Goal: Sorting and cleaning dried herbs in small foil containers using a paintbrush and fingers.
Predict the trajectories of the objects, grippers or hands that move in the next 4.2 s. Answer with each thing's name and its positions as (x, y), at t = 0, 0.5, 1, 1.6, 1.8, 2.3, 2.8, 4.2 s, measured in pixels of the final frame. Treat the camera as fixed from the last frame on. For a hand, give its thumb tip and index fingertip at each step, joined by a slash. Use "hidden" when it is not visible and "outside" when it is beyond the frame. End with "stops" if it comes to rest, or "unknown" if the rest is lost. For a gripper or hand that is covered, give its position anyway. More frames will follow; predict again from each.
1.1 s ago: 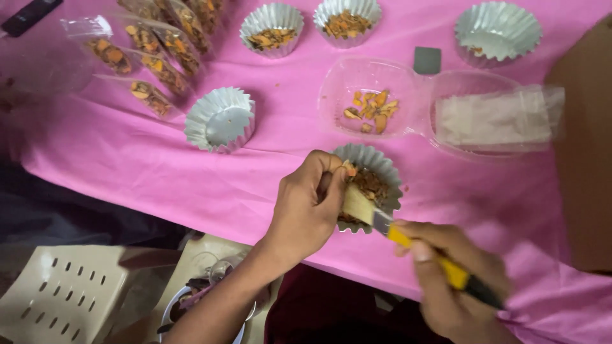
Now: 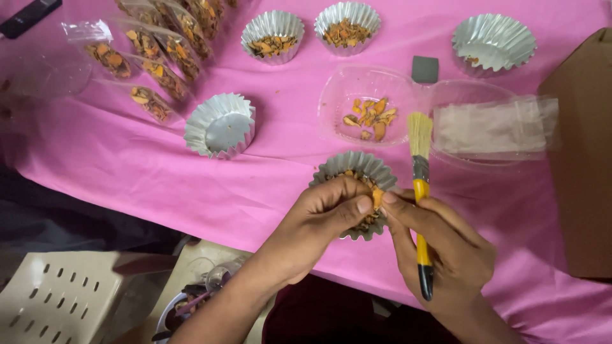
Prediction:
yellow-handled paintbrush: (422, 205) (469, 234) (436, 247) (473, 249) (460, 229) (468, 257) (443, 249) (434, 240)
orange dried herb slice: (378, 197) (360, 174) (358, 170) (357, 165) (363, 163) hidden hidden hidden
left hand: (371, 205)/(373, 214) (354, 191)/(344, 196) (356, 193)/(347, 195) (347, 184)/(342, 190) (352, 174)/(356, 178) (366, 108)/(357, 117) (350, 193)/(341, 203) (348, 180)/(353, 192)
right hand: (384, 209)/(391, 199) (464, 235)/(457, 221) (435, 266)/(414, 228) (494, 262)/(488, 226) (443, 241)/(423, 228) (466, 265)/(450, 244) (443, 283)/(435, 243) (438, 254)/(425, 232)

